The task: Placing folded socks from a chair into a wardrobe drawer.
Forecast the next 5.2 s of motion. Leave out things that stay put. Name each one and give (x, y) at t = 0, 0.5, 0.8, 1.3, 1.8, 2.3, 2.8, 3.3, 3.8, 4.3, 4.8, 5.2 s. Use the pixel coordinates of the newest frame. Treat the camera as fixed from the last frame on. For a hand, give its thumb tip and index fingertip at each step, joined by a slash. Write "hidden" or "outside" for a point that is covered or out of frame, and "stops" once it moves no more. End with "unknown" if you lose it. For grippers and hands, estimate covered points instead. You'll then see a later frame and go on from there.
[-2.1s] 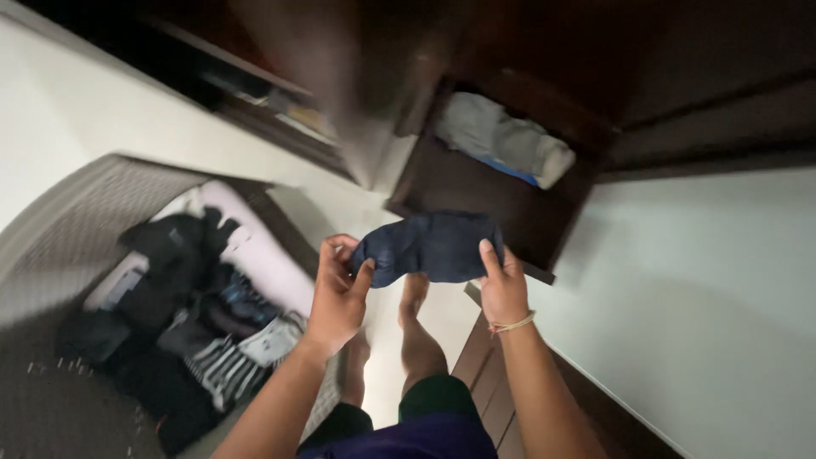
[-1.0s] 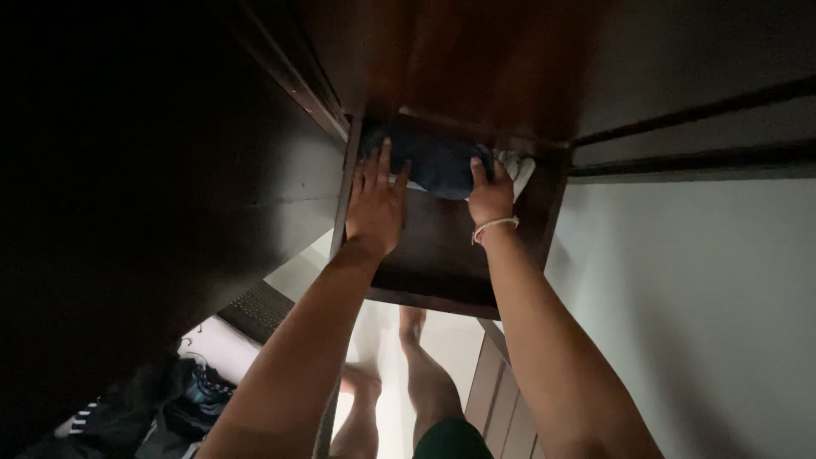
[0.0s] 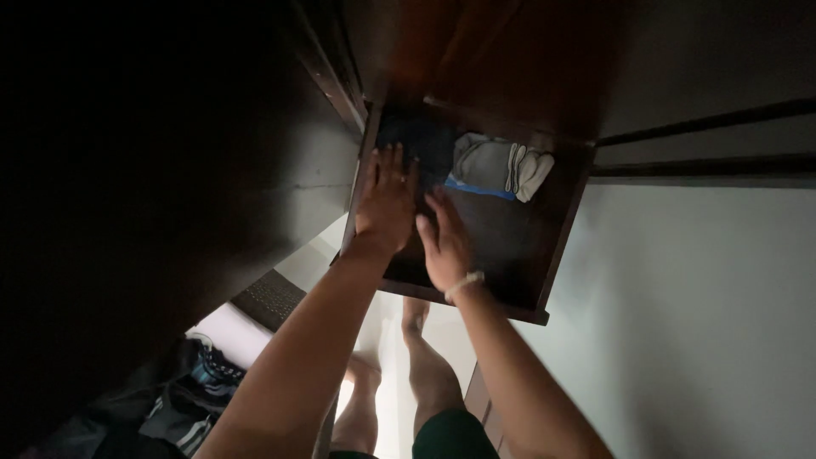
navy blue socks: (416, 144) (430, 187) stops
plain black socks: (135, 346) (135, 346) (135, 346) (135, 346) (135, 346) (129, 336) (86, 416) (236, 389) (355, 372) (382, 361) (422, 379) (456, 330)
left hand: (407, 208)/(411, 159) (390, 307)/(382, 272) (333, 357)/(330, 330) (213, 417)/(202, 400) (141, 394)/(113, 390) (138, 345)/(129, 337) (82, 442)/(68, 447) (193, 414)/(175, 400) (313, 375)/(320, 350) (357, 365)/(362, 365) (414, 418)/(398, 346) (395, 363)/(396, 334)
right hand: (421, 218)/(428, 194) (401, 268)/(410, 243) (358, 301)/(367, 274) (248, 394)/(253, 363) (167, 437)/(168, 404) (163, 429)/(163, 394) (188, 422)/(189, 372) (268, 402)/(282, 362) (380, 378)/(386, 356) (407, 376)/(415, 360) (449, 331)/(453, 335) (507, 295)/(517, 300)

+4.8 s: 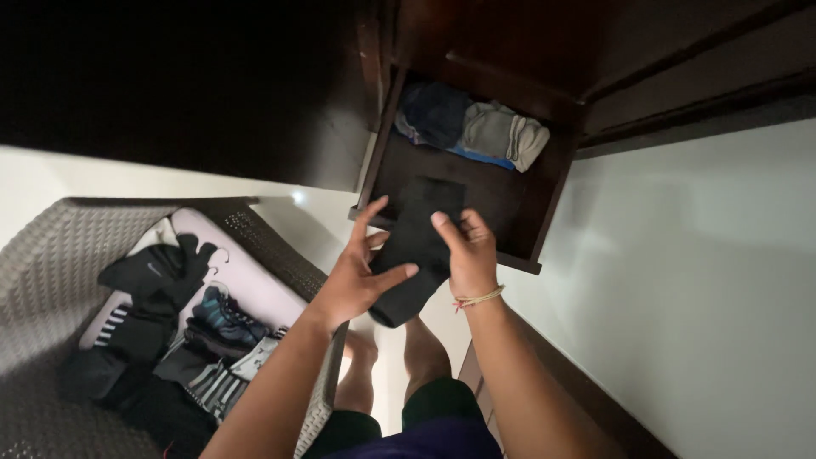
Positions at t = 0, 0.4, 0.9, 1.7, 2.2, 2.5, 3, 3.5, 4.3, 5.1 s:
plain black socks: (416, 250) (445, 224) (478, 159) (500, 140) (475, 126) (479, 126) (477, 129) (496, 138) stops
dark charcoal socks: (92, 375) (92, 375) (92, 375) (92, 375) (92, 375) (92, 375) (92, 375) (92, 375) (92, 375) (58, 366)
left hand: (409, 266)/(394, 214) (393, 247)/(393, 230) (425, 150)/(405, 136) (458, 140)/(443, 128) (450, 145)/(449, 125) (453, 170)/(470, 126) (454, 178)/(471, 121) (417, 235)/(423, 200) (226, 376)/(218, 358) (118, 385)/(96, 373)
right hand: (438, 217)/(442, 223) (487, 193)/(497, 199) (524, 165)/(544, 157) (540, 146)/(557, 147) (461, 140)/(473, 110) (476, 170)/(486, 124) (462, 172)/(484, 124) (418, 225)/(442, 180) (268, 340)/(262, 311) (114, 423)/(105, 393)

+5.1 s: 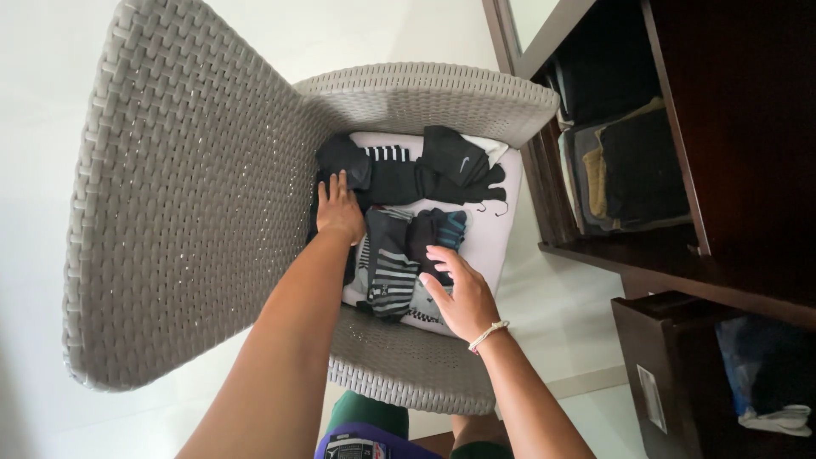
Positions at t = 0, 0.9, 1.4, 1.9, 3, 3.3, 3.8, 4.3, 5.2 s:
dark charcoal socks: (342, 162) (572, 306) (752, 413) (793, 424) (788, 422) (794, 415) (795, 401) outside outside
left hand: (355, 213)/(347, 188) (536, 304)/(535, 297) (749, 447)/(752, 423) (771, 409)/(768, 419) (728, 370)/(725, 342) (751, 377)/(739, 355) (768, 393)/(761, 377) outside/(809, 400) (757, 457)/(764, 445)
right hand: (423, 276)/(431, 249) (597, 324)/(572, 297) (710, 436)/(739, 423) (767, 453)/(815, 450) outside outside outside outside outside

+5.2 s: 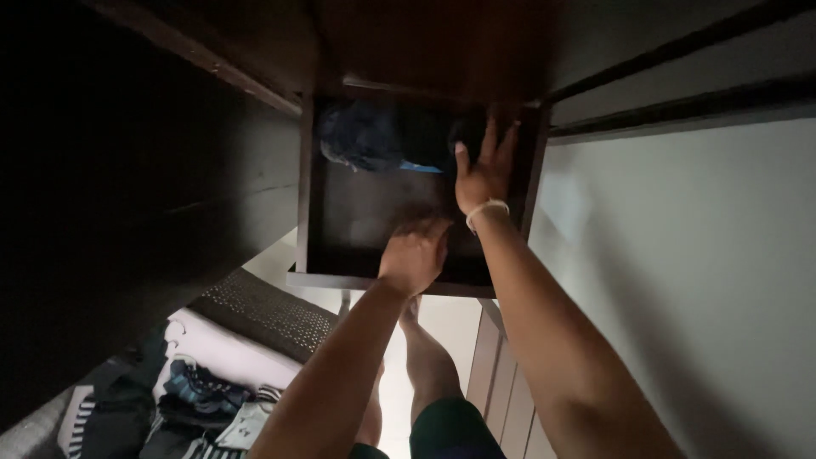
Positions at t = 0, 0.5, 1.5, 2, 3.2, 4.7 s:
dark charcoal socks: (482, 140) (459, 167) stops
black socks with white Nike logo: (44, 378) (44, 378) (44, 378) (44, 378) outside outside
left hand: (443, 240)/(446, 221) (349, 318)/(351, 303) outside (65, 381)/(52, 377) (73, 412)/(76, 395) outside
right hand: (462, 143)/(495, 112) (360, 266)/(391, 220) outside/(88, 446) (78, 452)/(70, 412) (108, 364)/(107, 361) (171, 445)/(157, 416)

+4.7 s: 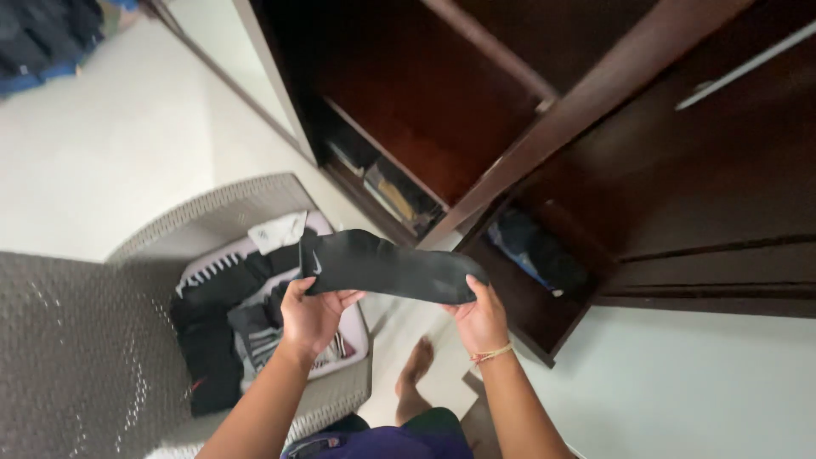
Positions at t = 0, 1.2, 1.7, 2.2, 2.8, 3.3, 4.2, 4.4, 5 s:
black socks with white Nike logo: (389, 268) (520, 297) (531, 265) (539, 234) (543, 228) (524, 209) (529, 212) (532, 212) (527, 217)
left hand: (312, 278)/(345, 261) (453, 278)/(469, 268) (473, 245)/(473, 228) (475, 224)/(472, 211) (497, 211)/(490, 200) (499, 211)/(493, 203) (508, 217)/(501, 188) (523, 247)/(536, 218) (508, 239)/(527, 207)
right hand: (471, 276)/(463, 265) (587, 340)/(576, 321) (578, 294)/(578, 285) (594, 254)/(588, 246) (602, 246)/(596, 242) (527, 223)/(539, 216) (547, 221)/(553, 223) (548, 232)/(552, 219) (516, 241)/(535, 211)

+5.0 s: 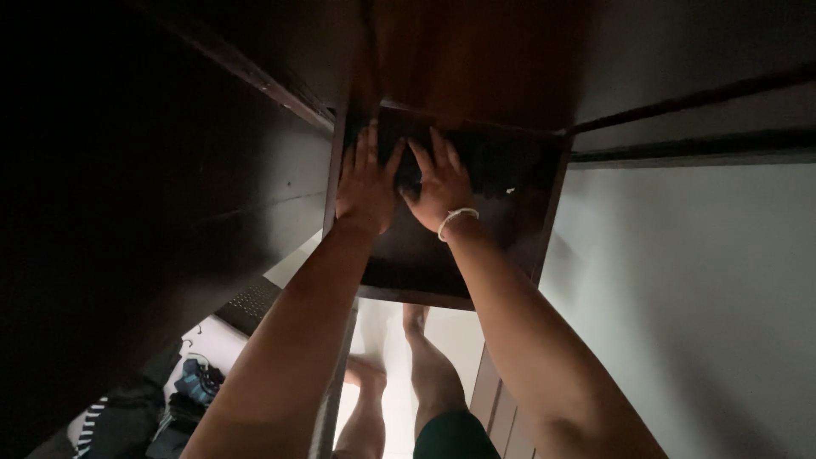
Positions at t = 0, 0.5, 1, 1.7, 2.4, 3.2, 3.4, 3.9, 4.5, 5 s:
black socks with white Nike logo: (405, 150) (432, 169) stops
white socks with black logo: (83, 319) (83, 319) (83, 319) (83, 319) (83, 319) (139, 402) (186, 396) (333, 366) (472, 298) (483, 233)
left hand: (390, 193)/(399, 137) (388, 284)/(388, 253) (274, 388)/(277, 364) (136, 398)/(125, 385) (124, 333)/(105, 312) (93, 427)/(89, 390) (113, 404)/(140, 389) (255, 351)/(273, 344) (395, 275)/(412, 272) (418, 207)/(422, 202)
right hand: (402, 191)/(413, 138) (379, 271)/(393, 236) (378, 291)/(390, 252) (156, 413)/(144, 361) (132, 403)/(134, 350) (172, 409)/(179, 340) (221, 412)/(220, 373) (384, 387)/(378, 354) (573, 321)/(517, 273) (550, 253)/(524, 231)

